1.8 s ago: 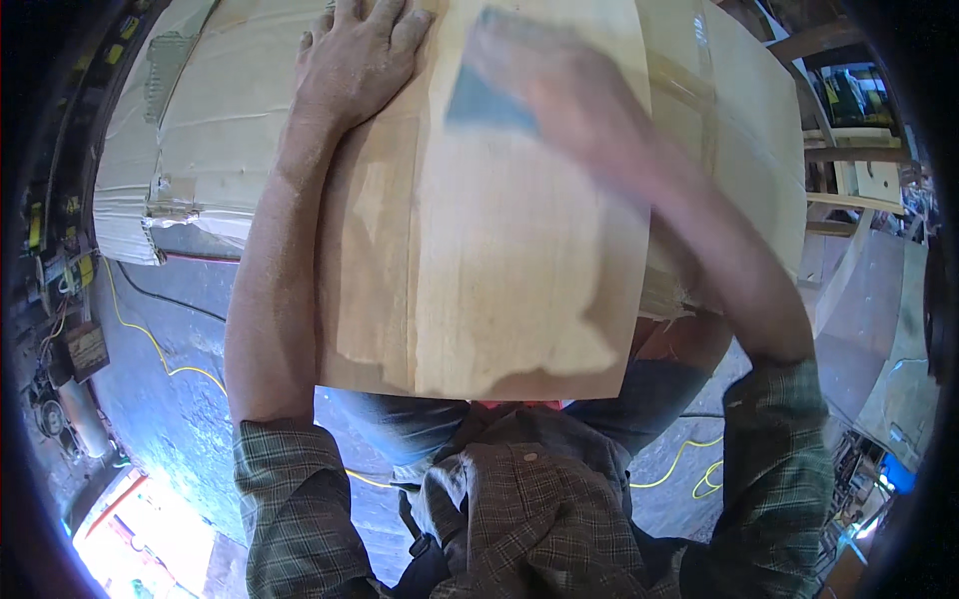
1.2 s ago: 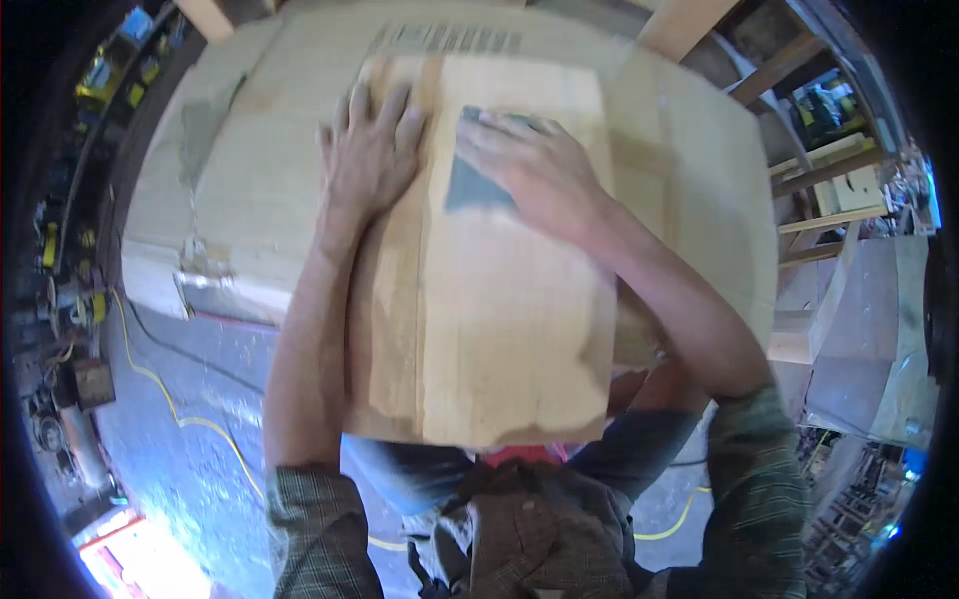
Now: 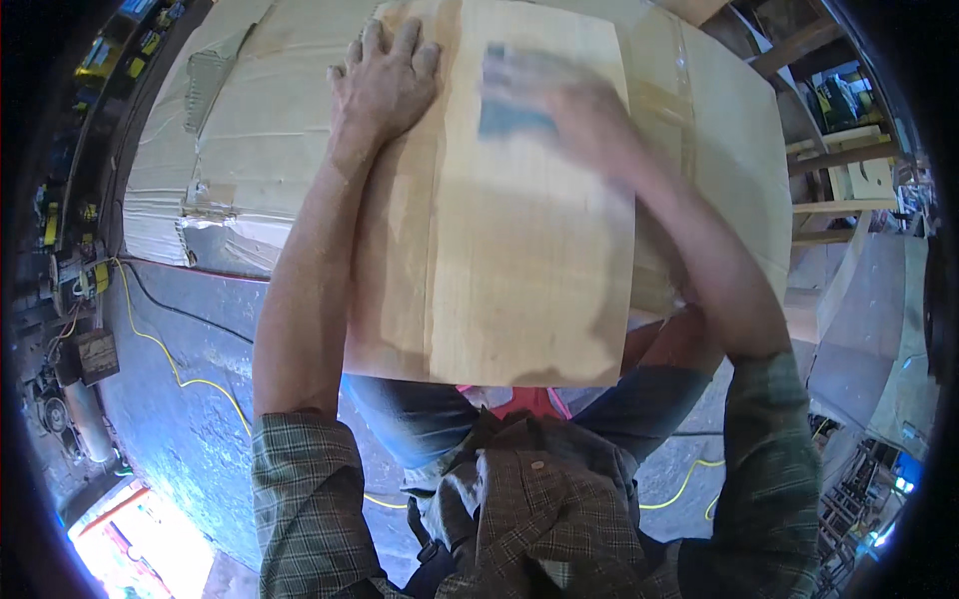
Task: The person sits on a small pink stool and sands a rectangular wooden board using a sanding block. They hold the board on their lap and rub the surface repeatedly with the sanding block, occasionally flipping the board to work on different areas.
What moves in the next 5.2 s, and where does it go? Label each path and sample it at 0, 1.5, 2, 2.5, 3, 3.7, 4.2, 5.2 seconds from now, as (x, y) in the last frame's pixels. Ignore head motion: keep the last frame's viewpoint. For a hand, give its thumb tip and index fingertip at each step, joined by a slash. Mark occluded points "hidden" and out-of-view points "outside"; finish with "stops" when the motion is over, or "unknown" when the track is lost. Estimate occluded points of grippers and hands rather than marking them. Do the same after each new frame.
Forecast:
rectangular wooden board: (491, 180) (509, 175) (495, 181) (508, 177) (512, 171) (499, 177) (498, 179) (518, 172)
gray-green sanding block: (521, 94) (531, 43) (546, 92) (566, 80) (558, 26) (564, 140) (558, 179) (553, 45)
left hand: (430, 54)/(410, 25) (445, 50)/(427, 21) (439, 50)/(416, 20) (439, 53)/(418, 22) (448, 49)/(427, 16) (441, 51)/(416, 20) (439, 52)/(416, 20) (446, 47)/(428, 16)
right hand: (526, 104)/(488, 67) (546, 68)/(524, 40) (560, 106)/(525, 69) (565, 91)/(534, 57) (578, 58)/(555, 31) (581, 133)/(535, 102) (577, 187)/(529, 152) (536, 84)/(537, 38)

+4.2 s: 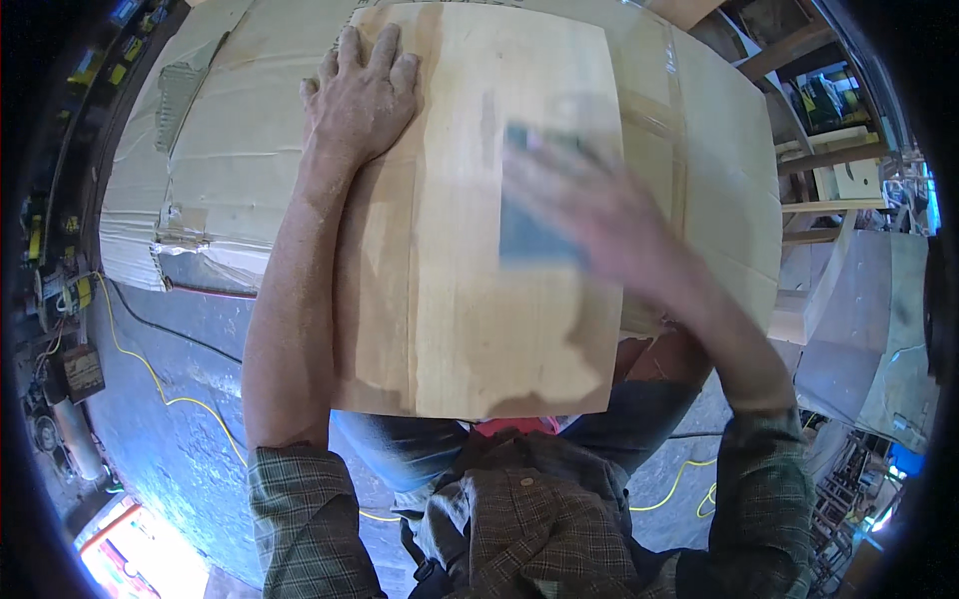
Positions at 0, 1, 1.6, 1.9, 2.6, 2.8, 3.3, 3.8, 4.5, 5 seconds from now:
rectangular wooden board: (479, 195) (500, 187) (484, 190) (492, 191) (488, 207) (488, 201) (488, 205) (490, 206) (491, 191) (487, 189)
gray-green sanding block: (544, 198) (540, 50) (522, 93) (527, 68) (511, 192) (495, 107) (503, 169) (503, 243) (493, 110) (481, 75)
right hand: (564, 206)/(514, 169) (520, 93)/(522, 43) (510, 147)/(505, 76) (515, 116)/(508, 49) (481, 221)/(479, 147) (482, 166)/(483, 95) (475, 234)/(473, 148) (476, 276)/(477, 187) (467, 174)/(475, 94) (461, 125)/(471, 56)

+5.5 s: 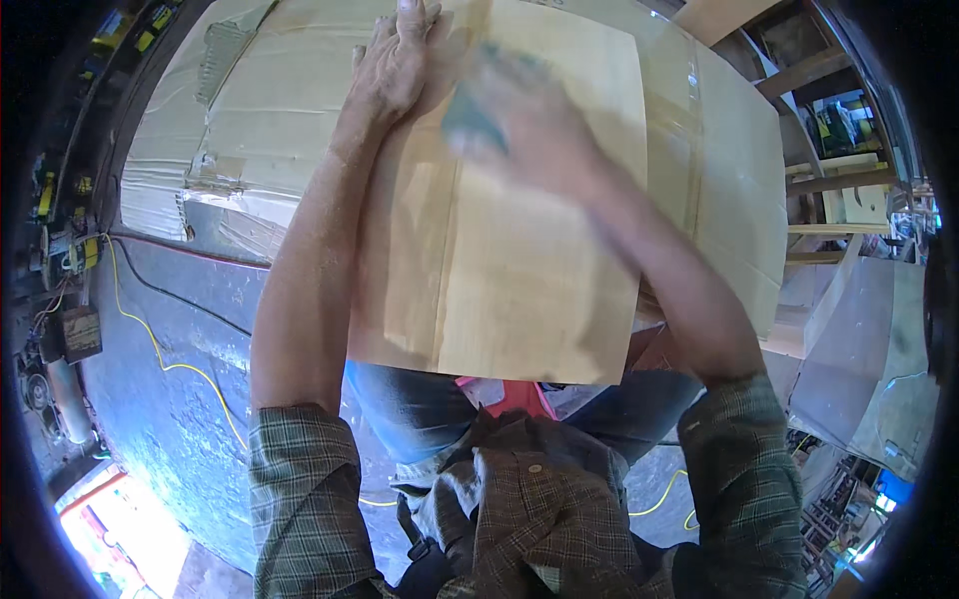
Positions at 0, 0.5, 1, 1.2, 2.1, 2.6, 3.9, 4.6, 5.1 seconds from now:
rectangular wooden board: (506, 172) (504, 177) (509, 183) (495, 209) (506, 191) (521, 181) (477, 158) (487, 167) (486, 154)
gray-green sanding block: (489, 102) (451, 133) (511, 127) (487, 253) (535, 237) (526, 72) (457, 144) (501, 262) (500, 110)
left hand: outside outside/(436, 1) (316, 251)/(308, 216) (347, 323)/(343, 280) (451, 328)/(476, 313) (373, 251)/(418, 228) (387, 233)/(427, 223) stops
right hand: (459, 158)/(468, 83) (444, 190)/(441, 116) (472, 186)/(483, 107) (474, 310)/(460, 220) (526, 281)/(519, 195) (500, 112)/(513, 55) (436, 177)/(437, 116) (479, 284)/(475, 217) (470, 141)/(469, 96)

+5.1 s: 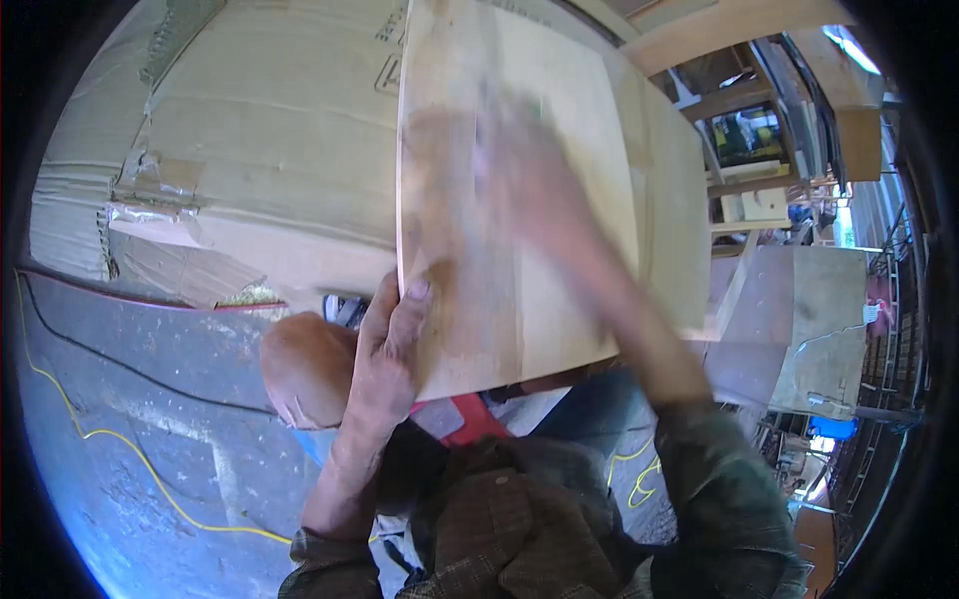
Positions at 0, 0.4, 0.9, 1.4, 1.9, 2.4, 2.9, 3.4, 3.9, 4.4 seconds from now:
gray-green sanding block: (508, 142) (485, 41) (493, 105) (502, 29) (514, 44) (512, 19) (503, 61) (516, 38) (529, 73) (523, 47)
left hand: (414, 278)/(432, 265) (433, 285)/(453, 272) (425, 286)/(444, 276) (431, 291)/(451, 270) (429, 289)/(441, 263) (432, 288)/(446, 261) (429, 288)/(444, 266) stops
right hand: (472, 170)/(474, 123) (459, 52)/(468, 20) (476, 120)/(485, 66) (482, 35)/(489, 18) (481, 37)/(487, 11) (491, 19)/(503, 11) (482, 37)/(492, 14) (495, 35)/(497, 18) (503, 51)/(500, 21) (506, 39)/(504, 14)

